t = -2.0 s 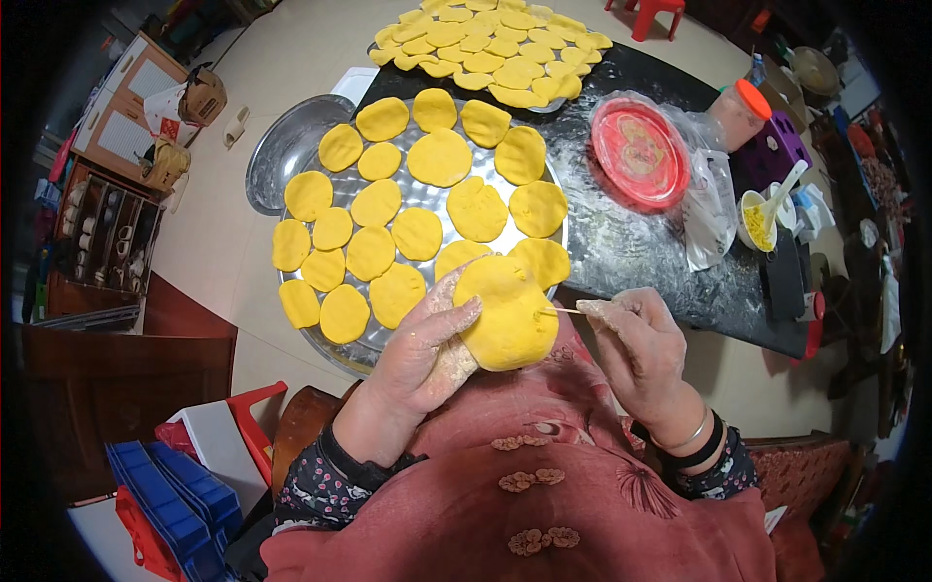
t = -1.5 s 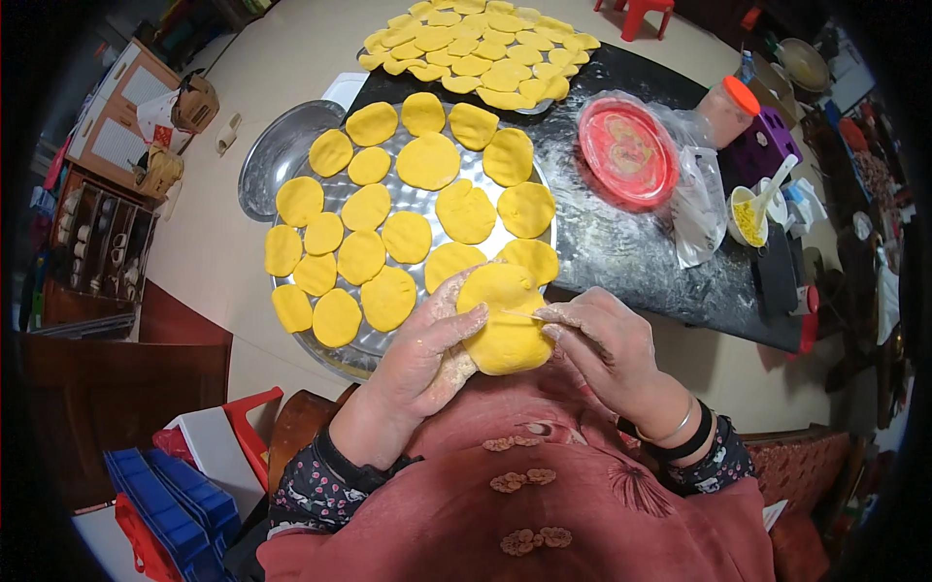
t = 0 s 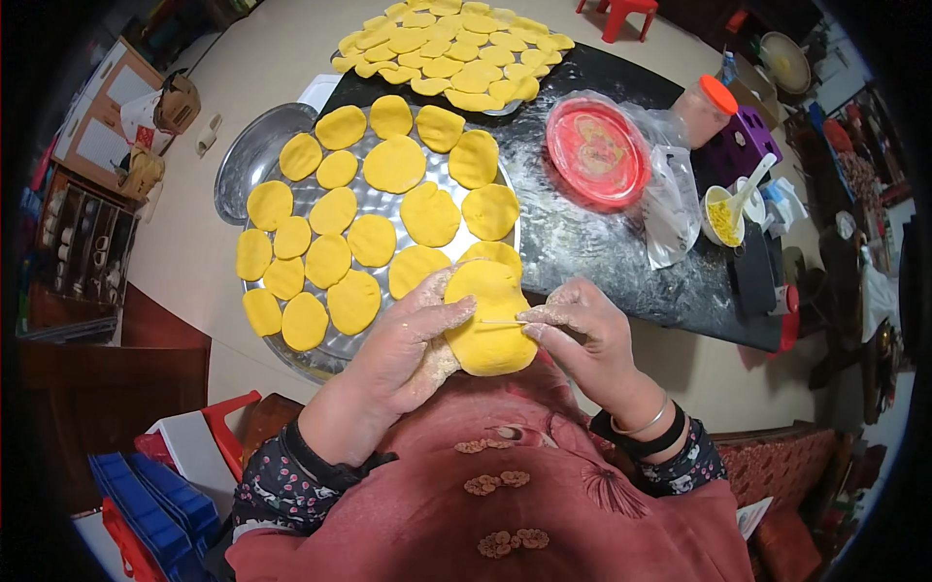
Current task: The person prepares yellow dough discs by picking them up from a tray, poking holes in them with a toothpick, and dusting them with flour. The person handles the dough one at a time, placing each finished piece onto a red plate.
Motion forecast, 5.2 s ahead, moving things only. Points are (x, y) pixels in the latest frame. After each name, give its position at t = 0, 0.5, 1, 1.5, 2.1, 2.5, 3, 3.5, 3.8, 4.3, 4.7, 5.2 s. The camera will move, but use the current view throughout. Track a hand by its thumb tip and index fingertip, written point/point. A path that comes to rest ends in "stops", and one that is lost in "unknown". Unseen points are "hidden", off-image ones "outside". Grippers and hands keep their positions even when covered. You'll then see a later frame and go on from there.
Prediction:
yellow dough disc: (489, 319) (499, 320) (326, 342) (336, 364) (345, 357) (345, 364) stops
yellow dough disc: (354, 301) (354, 301) (354, 301) (354, 301) (354, 301) (354, 301) (354, 301) (354, 301) (354, 301) (356, 301) (364, 295) (411, 302)
wooden toothpick: (504, 322) hidden hidden hidden hidden hidden hidden hidden hidden hidden hidden (568, 276)
left hand: (474, 299)/(491, 267) (473, 302)/(490, 267) (318, 329)/(320, 300) (331, 346)/(326, 324) (341, 352)/(326, 329) (326, 372)/(300, 343) (332, 297)/(318, 294) (341, 293)/(321, 290) (343, 298)/(328, 295) (353, 290)/(344, 291) (355, 281)/(361, 276) (411, 296)/(427, 272)
right hand: (535, 332)/(528, 317) (609, 278)/(602, 273) (741, 225)/(741, 229) (736, 235)/(734, 239) (738, 241)/(734, 240) (738, 244)/(738, 244) (741, 245)/(740, 242) (728, 247)/(726, 242) (725, 249)/(722, 245) (708, 240)/(706, 233) (685, 245)/(683, 238) (589, 287)/(588, 275)

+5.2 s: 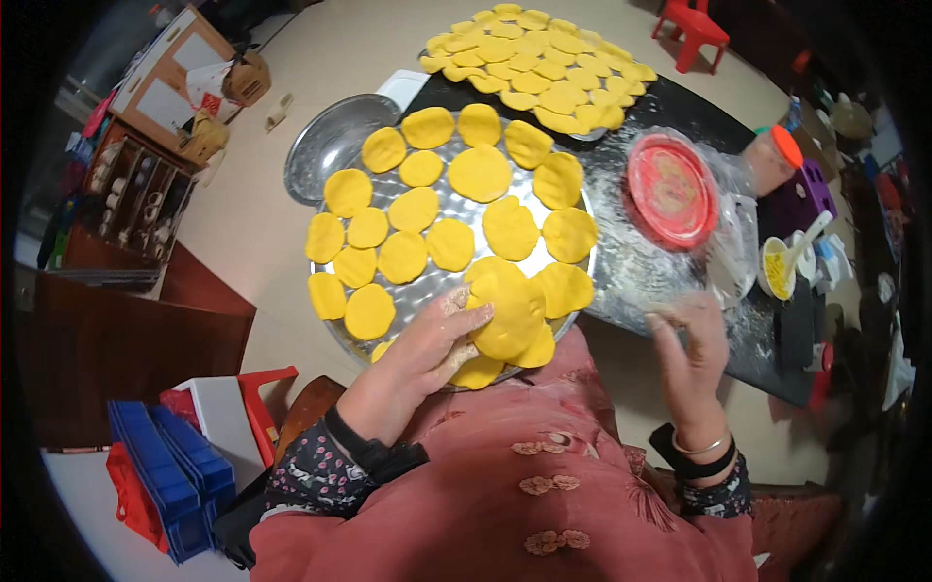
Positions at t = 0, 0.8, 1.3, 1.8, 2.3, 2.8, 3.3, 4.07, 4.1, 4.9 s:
yellow dough disc: (505, 313) (549, 344) stops
wooden toothpick: (642, 310) (591, 325) (586, 329) (590, 331) (585, 334) (587, 336) (585, 342) (592, 333) (592, 333) (587, 346)
left hand: (496, 305)/(510, 284) (518, 302)/(552, 307) (532, 319)/(554, 320) (533, 319)/(555, 323) (534, 319)/(558, 325) (533, 314)/(560, 320) (527, 308)/(556, 312) (543, 320)/(562, 318) (543, 320)/(564, 319) (535, 315)/(558, 316)
right hand: (658, 323)/(660, 312) (628, 345)/(622, 329) (620, 349)/(622, 328) (624, 351)/(623, 333) (621, 352)/(618, 332) (622, 354)/(619, 336) (620, 360)/(619, 341) (623, 352)/(624, 332) (623, 352)/(624, 332) (618, 361)/(620, 342)

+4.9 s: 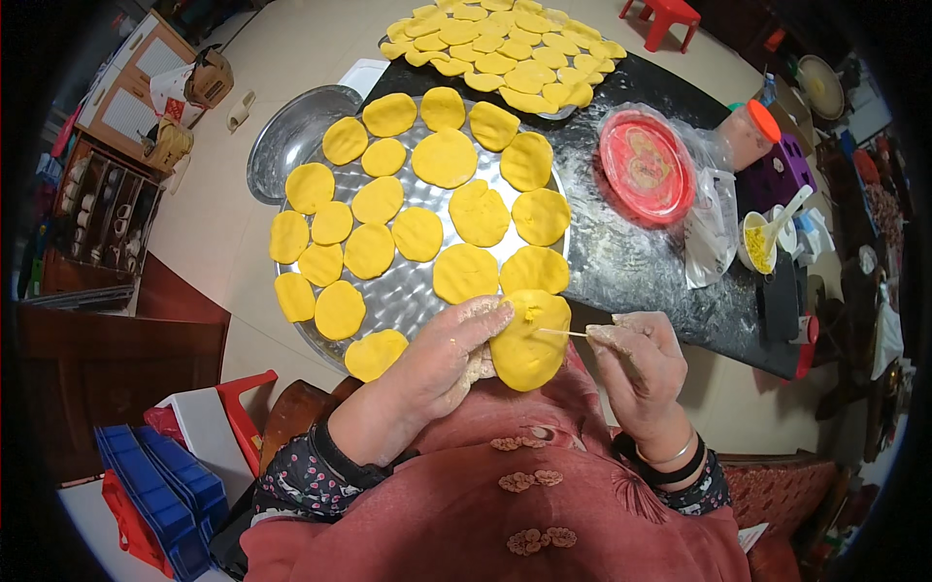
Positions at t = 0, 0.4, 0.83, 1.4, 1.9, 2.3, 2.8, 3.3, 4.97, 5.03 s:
yellow dough disc: (529, 340) (531, 342) (533, 342) (532, 343) (504, 328) (501, 324) (509, 324) (520, 322) stops
wooden toothpick: (565, 333) (565, 322) (569, 324) (559, 334) (736, 275) (756, 273) (756, 280) hidden (542, 334) (542, 334)
left hand: (507, 305)/(531, 303) (509, 307)/(531, 304) (513, 307)/(535, 307) (510, 306)/(535, 306) (476, 294)/(499, 288) (467, 292)/(490, 283) (477, 293)/(496, 282) (486, 290)/(515, 284) (495, 301)/(521, 289) (495, 302)/(521, 290)
right hand: (599, 347)/(600, 328) (598, 341)/(598, 322) (603, 343)/(602, 323) (595, 347)/(593, 332) (738, 292)/(738, 289) (756, 283)/(760, 281) (755, 293)/(759, 292) (722, 281)/(721, 274) (580, 354)/(577, 332) (579, 352)/(578, 330)

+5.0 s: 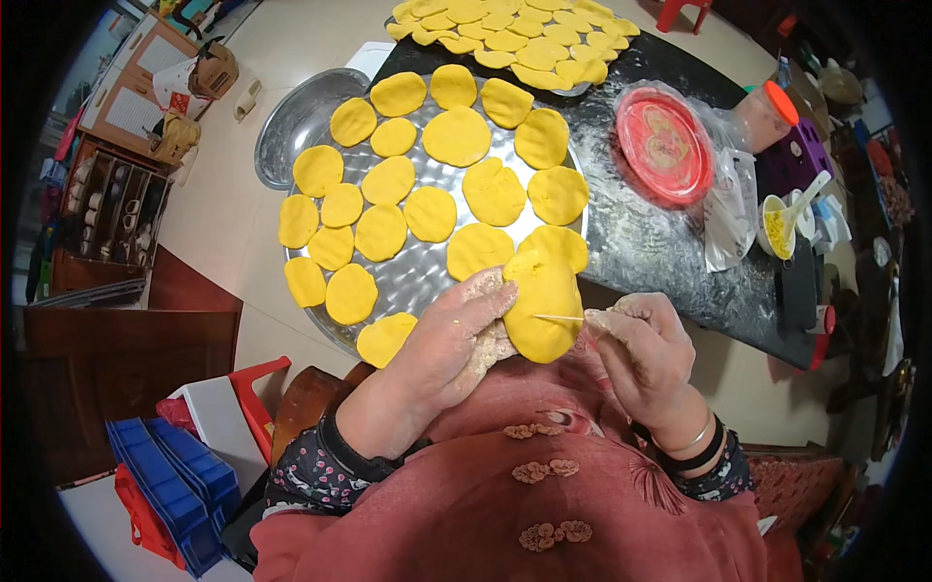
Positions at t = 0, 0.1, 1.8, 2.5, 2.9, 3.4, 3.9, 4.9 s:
wooden toothpick: (561, 317) (561, 317) (558, 313) (555, 310) (537, 317) (507, 316) (553, 297) hidden
right hand: (600, 338)/(597, 315) (599, 336)/(598, 313) (597, 335)/(595, 314) (593, 333)/(594, 312) (580, 327)/(577, 304) (551, 320)/(547, 306) (585, 305)/(582, 293) (631, 283)/(628, 278)

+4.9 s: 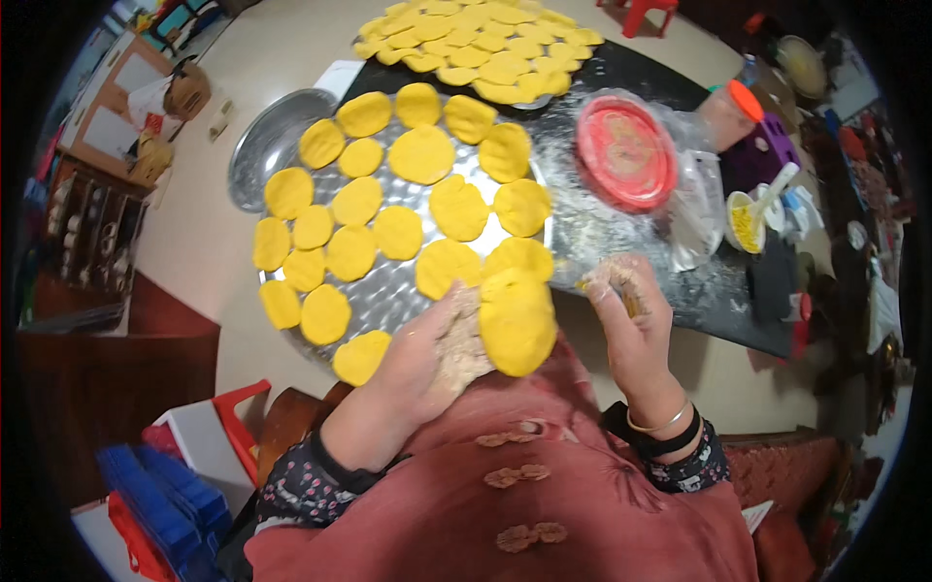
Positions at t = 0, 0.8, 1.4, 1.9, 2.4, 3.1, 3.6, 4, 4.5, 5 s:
yellow dough disc: (517, 322) (500, 315) (507, 311) (515, 295) (469, 301) (525, 282) (582, 204) (555, 223) (521, 247) (509, 255)
wooden toothpick: hidden hidden hidden hidden (511, 295) hidden hidden hidden (670, 292) hidden
red round plate: (626, 153) (626, 153) (626, 153) (626, 153) (626, 153) (626, 153) (624, 151) (611, 197) (599, 219) (599, 219)
left hand: (457, 282)/(508, 283) (435, 278)/(487, 280) (465, 283)/(496, 272) (488, 297)/(507, 270) (467, 260)/(467, 244) (503, 253)/(531, 258) (576, 174)/(585, 180) unknown
right hand: (596, 288)/(593, 283) (745, 229)/(745, 235) (697, 254)/(694, 249) (574, 299)/(552, 288) (553, 316)/(554, 300) (606, 279)/(603, 268) (624, 199)/(620, 202) (625, 243)/(617, 248) (678, 309)/(679, 308) (710, 247)/(709, 256)

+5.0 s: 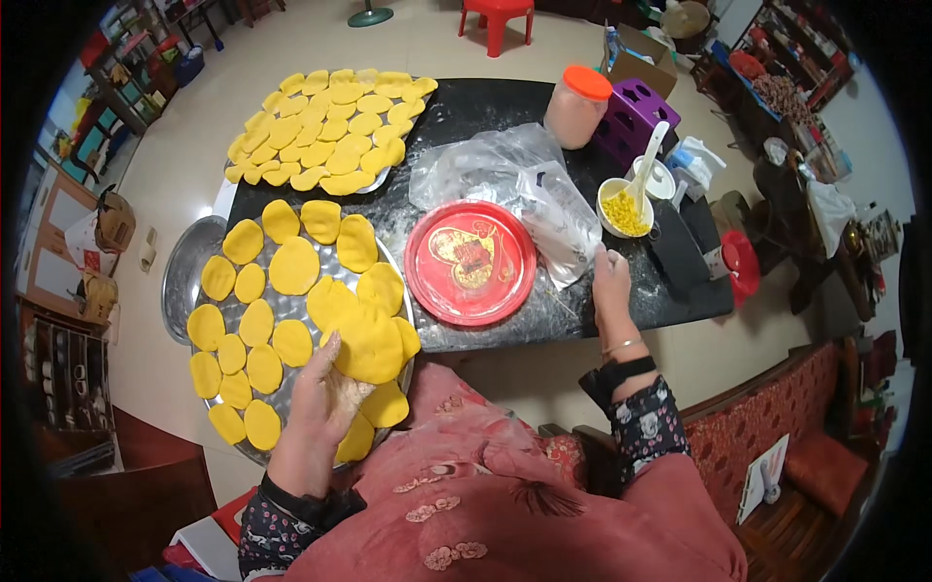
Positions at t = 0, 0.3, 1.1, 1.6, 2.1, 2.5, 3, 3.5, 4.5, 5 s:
white plastic flour bag: (559, 224) (557, 228) (532, 227) (533, 233) (542, 232) (550, 225) (531, 216) (533, 203) (550, 201) (549, 209)
right hand: (596, 247)/(605, 252) (581, 232)/(584, 235) (585, 236)/(583, 224) (593, 236)/(587, 225) (598, 233)/(589, 222) (589, 218)/(576, 215) (548, 222)/(566, 205) (519, 212)/(527, 209) (549, 215)/(560, 190) (460, 303)/(470, 269)

